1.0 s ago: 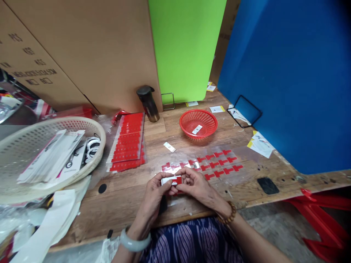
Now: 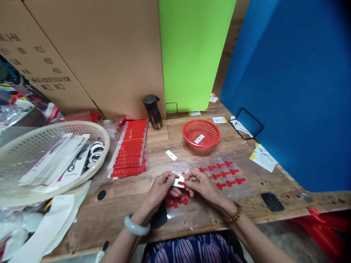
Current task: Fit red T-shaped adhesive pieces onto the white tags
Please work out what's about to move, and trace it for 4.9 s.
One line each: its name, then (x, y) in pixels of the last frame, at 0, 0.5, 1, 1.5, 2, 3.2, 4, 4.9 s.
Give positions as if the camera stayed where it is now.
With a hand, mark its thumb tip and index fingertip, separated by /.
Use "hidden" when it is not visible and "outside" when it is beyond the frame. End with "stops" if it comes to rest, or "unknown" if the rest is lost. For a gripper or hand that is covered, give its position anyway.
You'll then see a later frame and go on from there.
white tag with red adhesive: (179, 183) (203, 135) stops
small white tag: (172, 155) (172, 155) (170, 163) (167, 173) (168, 172) (176, 184) (176, 189) (176, 188)
red T-shaped adhesive piece: hidden hidden hidden hidden (178, 179) (182, 185) (180, 188) (180, 188)
left hand: (178, 175)/(178, 179) (177, 159)/(174, 157) (165, 155)/(168, 153) (168, 175)/(165, 171) (172, 175)/(168, 170) (174, 184)/(173, 179) (180, 186)/(177, 183) (183, 189)/(177, 183)
right hand: (184, 181)/(186, 183) (201, 156)/(204, 152) (188, 178)/(187, 178) (184, 180)/(181, 181) (184, 180)/(180, 183) (187, 183)/(190, 186) (187, 187)/(187, 190) (186, 188)/(185, 191)

